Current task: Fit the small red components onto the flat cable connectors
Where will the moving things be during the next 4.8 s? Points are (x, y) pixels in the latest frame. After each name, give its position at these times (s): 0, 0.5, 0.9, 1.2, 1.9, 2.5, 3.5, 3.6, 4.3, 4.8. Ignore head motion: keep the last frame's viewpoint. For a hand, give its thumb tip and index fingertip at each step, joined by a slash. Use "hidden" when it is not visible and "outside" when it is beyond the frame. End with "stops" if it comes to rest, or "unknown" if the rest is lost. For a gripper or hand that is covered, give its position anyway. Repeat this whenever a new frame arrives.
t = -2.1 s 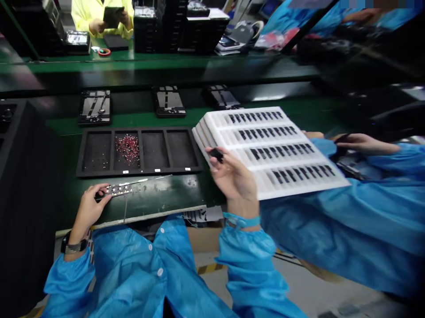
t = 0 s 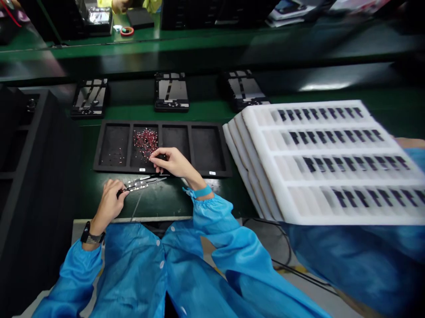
small black flat parts: (161, 158) (162, 162) (166, 160) (165, 162) (164, 163) (163, 161) (163, 163) (162, 163) (163, 158) (158, 148)
flat black cable with connector board: (141, 183) (130, 173) (144, 176) (145, 177) (147, 177) (148, 177) (148, 180) (148, 180) (147, 174) (99, 126)
left hand: (127, 190)/(124, 194) (117, 184)/(115, 174) (130, 169)/(134, 161) (147, 162)/(149, 161) (150, 163)/(150, 163) (149, 164)/(150, 163) (150, 165)/(151, 166) (150, 166)/(151, 166) (144, 161)/(143, 159) (93, 142)/(88, 135)
right hand: (148, 161)/(151, 162) (148, 165)/(151, 166) (151, 162)/(155, 165) (148, 167)/(153, 169) (149, 168)/(154, 170) (149, 166)/(154, 169) (148, 169)/(153, 171) (149, 170)/(153, 171) (152, 159)/(151, 159) (138, 148)/(138, 147)

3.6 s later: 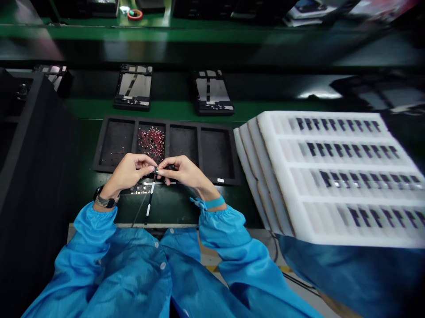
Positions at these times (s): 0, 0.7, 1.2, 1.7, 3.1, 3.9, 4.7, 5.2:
small black flat parts: (170, 167) (170, 161) (165, 150) (161, 139) (160, 157) (163, 158) (182, 148) (181, 150)
flat black cable with connector board: (153, 185) (152, 178) (100, 121) (105, 127) (138, 147) (142, 149) hidden hidden
left hand: (155, 169)/(156, 169) (151, 164)/(148, 161) (92, 138)/(87, 130) (99, 139)/(94, 133) (142, 152)/(134, 150) (147, 158)/(138, 154) (88, 92)/(90, 96) (97, 85)/(86, 86)
right hand: (155, 174)/(159, 174) (159, 162)/(156, 161) (141, 146)/(141, 145) (148, 145)/(150, 143) (146, 157)/(144, 158) (143, 162)/(146, 164) (175, 139)/(176, 137) (175, 139)/(176, 139)

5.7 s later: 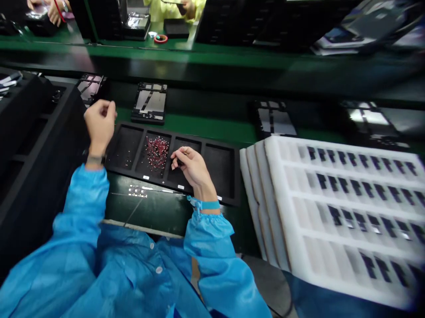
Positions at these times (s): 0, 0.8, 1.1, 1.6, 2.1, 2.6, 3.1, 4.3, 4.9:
small black flat parts: (180, 163) (164, 163) (162, 164) (162, 172) (163, 177) (162, 177) (161, 176) hidden (164, 165)
flat black cable with connector board: hidden (150, 190) (145, 188) (144, 182) (152, 191) (147, 196) (145, 194) (108, 169) (140, 149)
right hand: (173, 151)/(179, 153) (150, 164)/(153, 165) (148, 164)/(152, 167) (146, 176)/(150, 178) (146, 183)/(149, 185) (148, 183)/(151, 185) (147, 184)/(150, 184) (147, 155)/(145, 157) (149, 163)/(149, 167)

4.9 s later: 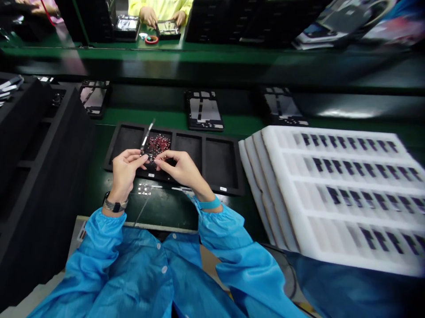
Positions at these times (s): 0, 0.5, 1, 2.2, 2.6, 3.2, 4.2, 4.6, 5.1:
small black flat parts: (170, 162) (173, 161) (173, 163) (212, 158) (204, 167) (169, 171) (169, 172) (171, 172) (177, 169)
flat black cable with connector board: (145, 147) (152, 152) (154, 153) hidden hidden hidden hidden hidden hidden
flat black cable with connector board: hidden hidden hidden (163, 189) (163, 189) (156, 188) (152, 187) (153, 191) (149, 180)
left hand: (149, 156)/(140, 153) (158, 161)/(147, 158) (160, 164)/(149, 159) (111, 80)/(100, 86) unknown
right hand: (155, 161)/(155, 165) (158, 164)/(160, 168) (158, 166)/(159, 168) (202, 153)/(195, 160) (196, 158)/(198, 158) (155, 172)/(157, 173) (154, 174)/(157, 175) (157, 174)/(160, 176) (163, 171)/(165, 174)

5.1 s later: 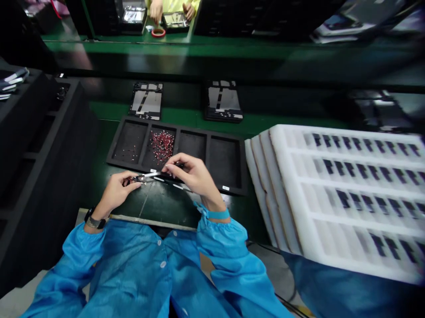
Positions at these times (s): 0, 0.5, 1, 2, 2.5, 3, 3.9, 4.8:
small black flat parts: (180, 166) (174, 186) (166, 191) (162, 191) (164, 178) (166, 166) (169, 153) (164, 171)
flat black cable with connector board: (151, 176) (144, 178) (147, 186) (147, 188) (138, 175) (128, 172) (129, 168) (141, 172)
left hand: (141, 184)/(140, 181) (140, 191)/(139, 181) (145, 193)/(142, 191) (146, 195)/(144, 196) (142, 186)/(140, 183) (126, 181)/(123, 179) (125, 175)/(123, 174) (145, 172)/(144, 171)
right hand: (166, 167)/(167, 171) (157, 187)/(158, 191) (148, 194)/(151, 197) (145, 197)/(151, 198) (148, 178)/(149, 181) (159, 158)/(160, 158) (158, 155)/(156, 155) (146, 176)/(147, 179)

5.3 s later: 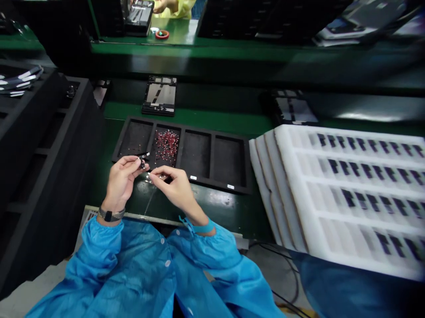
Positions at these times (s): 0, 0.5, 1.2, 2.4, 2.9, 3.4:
small black flat parts: (167, 178) (169, 175) (172, 173) (224, 154) (223, 156) (221, 158)
left hand: (143, 162)/(137, 160) (151, 162)/(141, 163) (156, 163)/(146, 164) (130, 44)/(129, 42) (96, 5)/(89, 9) unknown
right hand: (150, 175)/(150, 178) (153, 171)/(152, 174) (157, 171)/(155, 174) (210, 144)/(203, 151) unknown

